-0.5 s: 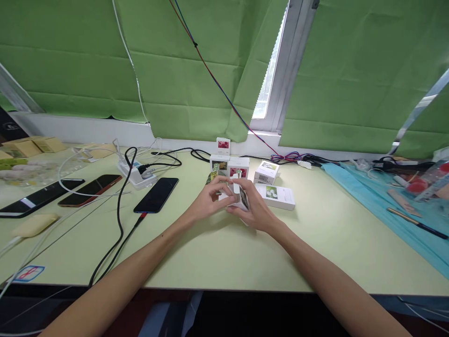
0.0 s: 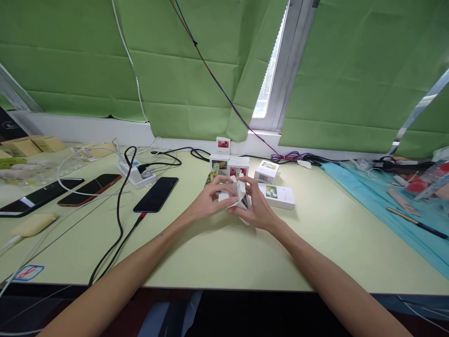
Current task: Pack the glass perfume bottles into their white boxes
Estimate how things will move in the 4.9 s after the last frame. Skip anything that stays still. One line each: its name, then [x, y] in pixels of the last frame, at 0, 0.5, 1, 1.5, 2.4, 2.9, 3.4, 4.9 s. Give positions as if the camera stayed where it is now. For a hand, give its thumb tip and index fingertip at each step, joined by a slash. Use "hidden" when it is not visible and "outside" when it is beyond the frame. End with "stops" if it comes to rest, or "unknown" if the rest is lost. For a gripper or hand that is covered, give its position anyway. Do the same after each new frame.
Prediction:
white perfume box with dark green flower picture: [242, 199] [243, 201] [244, 202] [243, 201] [244, 202] [244, 202] [244, 202] [242, 211]
left hand: [236, 199]/[235, 200] [238, 205]/[241, 197] [239, 208]/[240, 195] [239, 207]/[240, 195] [238, 208]/[239, 194] [238, 209]/[239, 194] [234, 199]/[237, 192] [210, 175]/[208, 175]
right hand: [228, 208]/[237, 181] [227, 213]/[241, 183] [226, 224]/[242, 183] [229, 213]/[241, 184] [231, 214]/[242, 184] [233, 210]/[242, 185] [232, 211]/[243, 186] [229, 227]/[229, 197]

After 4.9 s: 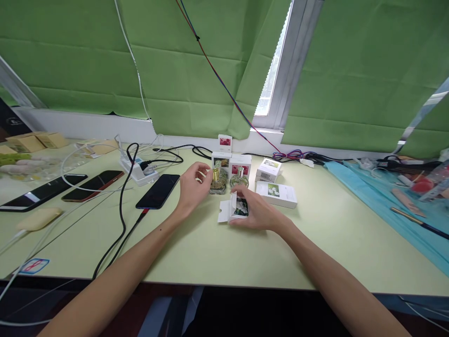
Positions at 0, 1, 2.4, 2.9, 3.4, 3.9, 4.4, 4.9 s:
left hand: [212, 172]/[210, 172] [239, 189]/[237, 192] [240, 196]/[236, 195] [239, 196]/[235, 195] [240, 196]/[237, 197] [241, 196]/[238, 197] [242, 197]/[239, 197] [238, 196]/[238, 194]
right hand: [231, 224]/[231, 195] [229, 218]/[233, 183] [265, 169]/[257, 169] [220, 222]/[228, 180] [226, 226]/[229, 182] [230, 227]/[229, 184] [235, 220]/[227, 192] [234, 219]/[229, 190]

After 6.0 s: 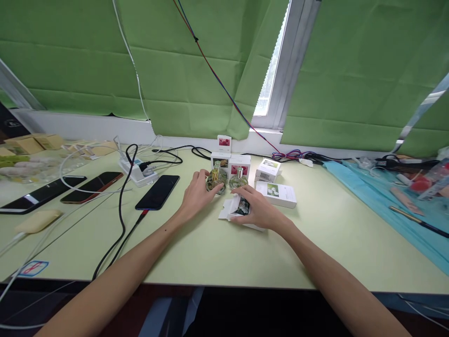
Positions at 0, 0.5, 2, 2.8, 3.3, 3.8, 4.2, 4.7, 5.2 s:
round glass perfume bottle with gold sprayer: [213, 181] [220, 182] [234, 183] stops
round glass perfume bottle with silver sprayer: hidden hidden hidden [213, 174] [210, 176] [208, 177] [209, 179] [205, 187] [205, 191]
left hand: [221, 184]/[211, 178] [224, 189]/[217, 182] [216, 186]/[214, 176] [221, 179]/[219, 186] [213, 180]/[213, 171] [214, 180]/[210, 171] [208, 184]/[206, 173] [207, 200]/[206, 186] [211, 204]/[205, 192]
right hand: [232, 220]/[229, 194] [231, 224]/[227, 198] [232, 226]/[227, 198] [232, 225]/[226, 198] [233, 225]/[226, 199] [232, 225]/[226, 199] [232, 226]/[226, 199] [236, 227]/[228, 199] [238, 228]/[230, 193]

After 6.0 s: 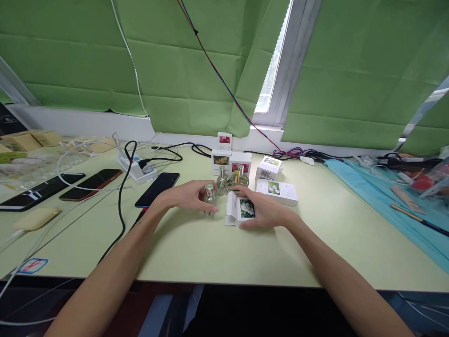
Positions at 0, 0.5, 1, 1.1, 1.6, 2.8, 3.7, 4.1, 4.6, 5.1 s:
round glass perfume bottle with silver sprayer: [209, 198] [212, 200] [215, 201] [216, 201] [223, 198] [225, 196] [225, 198] [226, 200] stops
left hand: [218, 211]/[216, 196] [223, 211]/[223, 199] [223, 207]/[224, 196] [224, 205]/[226, 195] [227, 200]/[231, 189] [232, 201]/[236, 187] [230, 204]/[235, 190] [231, 206]/[234, 192] [230, 202]/[230, 195] [233, 204]/[232, 198]
right hand: [242, 227]/[232, 189] [242, 226]/[226, 195] [239, 224]/[226, 192] [239, 222]/[227, 192] [239, 218]/[234, 189] [236, 215]/[244, 189] [235, 217]/[247, 195] stops

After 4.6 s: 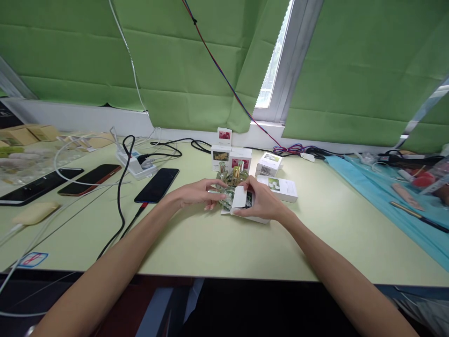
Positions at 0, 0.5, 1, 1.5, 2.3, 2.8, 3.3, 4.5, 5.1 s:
left hand: [229, 198]/[229, 191] [233, 199]/[232, 194] [236, 200]/[234, 195] [235, 199]/[234, 194] [238, 200]/[236, 195] [238, 200]/[235, 195] [230, 190]/[222, 194] [232, 197]/[223, 197] [233, 199]/[226, 199]

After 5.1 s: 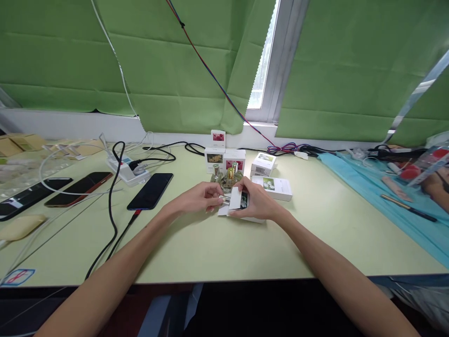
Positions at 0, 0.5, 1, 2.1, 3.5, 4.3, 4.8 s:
left hand: [228, 201]/[221, 202] [225, 203]/[222, 202] [228, 204]/[224, 203] [229, 205]/[229, 205] [229, 206]/[231, 208] [229, 195]/[228, 191] [224, 179]/[223, 182]
right hand: [231, 215]/[241, 193] [231, 215]/[241, 193] [231, 215]/[241, 193] [230, 216]/[240, 193] [230, 216]/[240, 193] [230, 209]/[244, 189] [230, 204]/[247, 184]

